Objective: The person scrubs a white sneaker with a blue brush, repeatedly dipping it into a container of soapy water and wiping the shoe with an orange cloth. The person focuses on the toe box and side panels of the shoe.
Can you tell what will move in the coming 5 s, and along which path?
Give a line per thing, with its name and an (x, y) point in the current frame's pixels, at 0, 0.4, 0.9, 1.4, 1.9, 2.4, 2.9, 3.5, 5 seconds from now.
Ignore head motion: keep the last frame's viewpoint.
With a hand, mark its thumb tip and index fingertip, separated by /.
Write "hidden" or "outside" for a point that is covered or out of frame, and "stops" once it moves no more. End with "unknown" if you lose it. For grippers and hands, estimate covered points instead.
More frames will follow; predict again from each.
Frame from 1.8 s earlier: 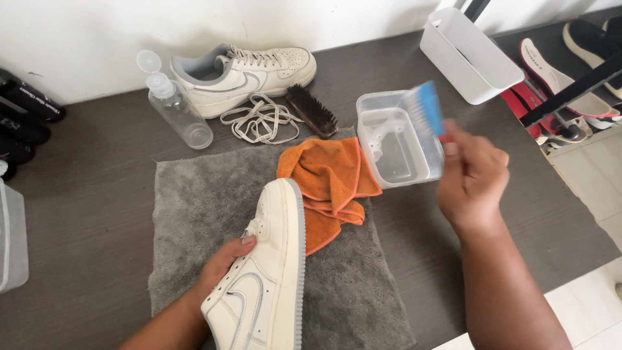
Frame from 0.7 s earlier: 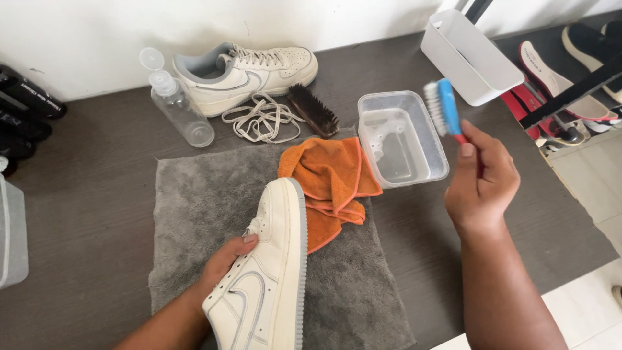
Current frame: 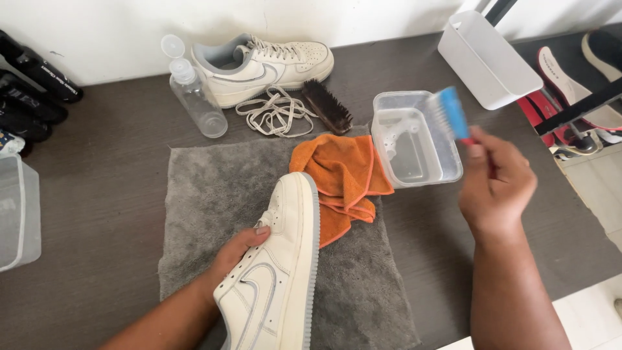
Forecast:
white sneaker without laces: (277, 274) (276, 273) (273, 274) (280, 287) (275, 289) (273, 287) (274, 290) (273, 294) (285, 295)
blue scrub brush with red grip: (457, 122) (453, 123) (456, 123) (404, 155) (327, 221) (316, 234) (312, 235) (323, 250) (339, 234)
left hand: (268, 232)/(289, 246) (267, 231)/(290, 246) (265, 232)/(284, 245) (280, 235)/(299, 217) (278, 238)/(295, 208) (281, 237)/(295, 206) (284, 239)/(298, 207) (290, 253)/(301, 208) (285, 272)/(314, 217)
right hand: (476, 149)/(475, 135) (477, 150)/(478, 135) (486, 150)/(484, 136) (429, 176)/(421, 155) (317, 206)/(335, 191) (305, 189)/(325, 192) (303, 193)/(321, 201) (302, 209)/(322, 211) (325, 188)/(339, 199)

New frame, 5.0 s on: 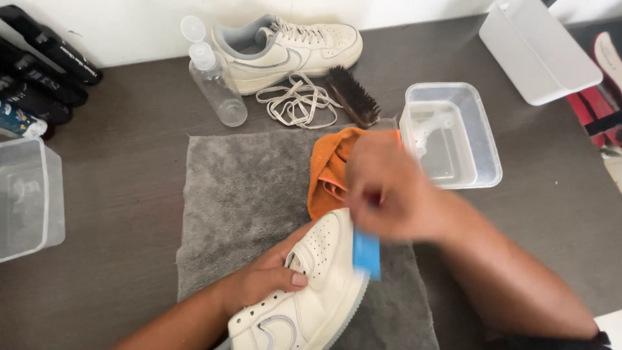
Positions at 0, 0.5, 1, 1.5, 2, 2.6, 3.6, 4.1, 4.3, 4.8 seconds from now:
white sneaker without laces: (303, 303) (301, 308) (300, 306) (296, 301) (299, 301) (298, 298) (297, 298) (292, 300) (290, 305) (298, 300)
blue scrub brush with red grip: (366, 248) (369, 281) (368, 238) (368, 231) (364, 239) (353, 238) (349, 284) (344, 309) (340, 241) (350, 254)
left hand: (304, 282)/(334, 220) (305, 289)/(335, 226) (301, 284)/(325, 224) (298, 281)/(322, 221) (299, 282)/(324, 220) (297, 275)/(317, 211) (296, 269)/(312, 206) (294, 270)/(313, 205) (295, 271)/(312, 208) (295, 273)/(309, 210)
right hand: (352, 195)/(368, 210) (343, 200)/(360, 219) (355, 185)/(376, 197) (363, 182)/(375, 207) (358, 190)/(375, 213) (355, 192)/(364, 210) (326, 221)/(343, 226) (339, 260)/(359, 270) (337, 296)/(352, 300) (348, 205)/(364, 221)

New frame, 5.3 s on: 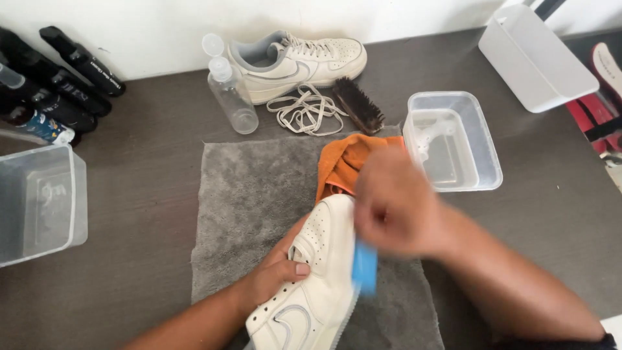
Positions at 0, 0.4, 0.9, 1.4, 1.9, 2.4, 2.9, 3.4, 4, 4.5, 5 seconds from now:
white sneaker without laces: (311, 294) (299, 285) (310, 263) (311, 265) (319, 268) (318, 266) (315, 267) (321, 268) (319, 268) (318, 268) (313, 268)
blue scrub brush with red grip: (365, 262) (376, 193) (386, 177) (368, 204) (377, 188) (367, 213) (368, 224) (372, 177) (368, 185) (367, 232) (360, 256)
left hand: (307, 270)/(320, 212) (295, 256)/(308, 209) (303, 229)/(312, 179) (317, 222)/(330, 180) (328, 221)/(339, 187) (331, 222)/(344, 189) (332, 226)/(343, 191) stops
right hand: (356, 206)/(373, 224) (380, 143)/(398, 159) (389, 125)/(402, 144) (355, 155)/(380, 164) (359, 148)/(384, 157) (346, 167)/(377, 179) (346, 169)/(373, 182) (362, 139)/(388, 157) (359, 148)/(382, 165) (345, 181)/(370, 192) (344, 190)/(364, 203)

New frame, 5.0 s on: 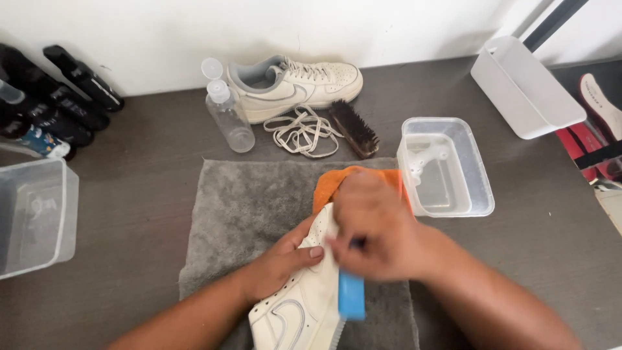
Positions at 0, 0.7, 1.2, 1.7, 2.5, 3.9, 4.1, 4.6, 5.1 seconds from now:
blue scrub brush with red grip: (351, 290) (347, 307) (336, 326) (347, 290) outside (359, 239) (359, 289) (400, 293) (424, 280)
left hand: (322, 254)/(336, 217) (316, 246)/(328, 209) (313, 245)/(329, 207) (313, 245)/(326, 208) (314, 244)/(327, 208) (317, 248)/(326, 209) (319, 254)/(328, 214) (319, 250)/(331, 214) (311, 251)/(321, 215)
right hand: (336, 221)/(356, 234) (327, 255)/(354, 259) (333, 271)/(359, 274) (343, 264)/(361, 266) (339, 288)/(344, 291) (350, 203)/(370, 220) (338, 230)/(363, 242) (382, 283)/(407, 267) (425, 262)/(435, 283)

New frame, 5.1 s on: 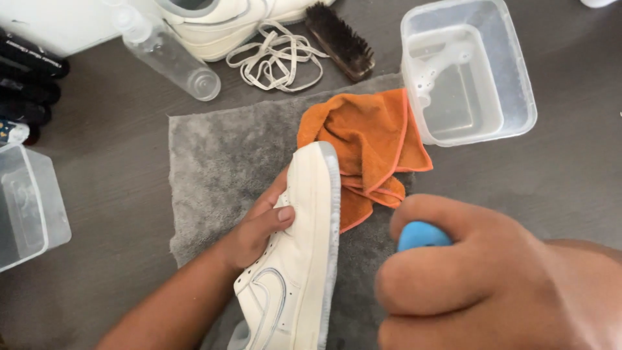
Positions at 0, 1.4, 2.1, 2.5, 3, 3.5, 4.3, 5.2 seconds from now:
blue scrub brush with red grip: (423, 239) (422, 186) (295, 313) (308, 264) (272, 327) (305, 233) (271, 339) (290, 276)
right hand: (424, 216)/(437, 242) outside/(465, 311) (262, 239)/(300, 238) (283, 213)/(313, 223) (260, 247)/(293, 248) (286, 189)/(319, 202) (257, 266)/(290, 264) (277, 205)/(313, 224)

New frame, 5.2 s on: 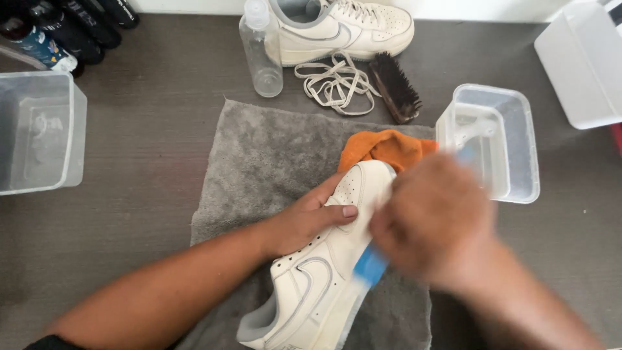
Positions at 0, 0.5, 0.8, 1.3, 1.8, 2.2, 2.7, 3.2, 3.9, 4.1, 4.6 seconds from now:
white sneaker without laces: (323, 261) (325, 260) (327, 261) (333, 262) (333, 259) (333, 258) (331, 261) (319, 270) (348, 260) (364, 245) (353, 215)
blue scrub brush with red grip: (372, 262) (379, 272) (383, 300) (398, 238) (409, 179) (398, 185) (400, 165) (414, 252) (520, 202) (537, 209) (564, 210)
left hand: (354, 210)/(366, 173) (354, 211)/(367, 176) (355, 213)/(367, 176) (358, 215)/(373, 181) (353, 212)/(364, 175) (350, 216)/(363, 179) (348, 225)/(361, 188) (343, 221)/(358, 190) (361, 211)/(367, 168) (383, 185)/(388, 154) (381, 144)/(388, 120)
right hand: (376, 199)/(401, 223) (368, 218)/(388, 234) (366, 239)/(386, 252) (389, 165)/(417, 189) (402, 143)/(424, 163) (397, 138)/(424, 154) (393, 136)/(422, 146) (390, 173)/(422, 192) (537, 115)/(571, 152) (562, 114)/(599, 156) (604, 109)/outside

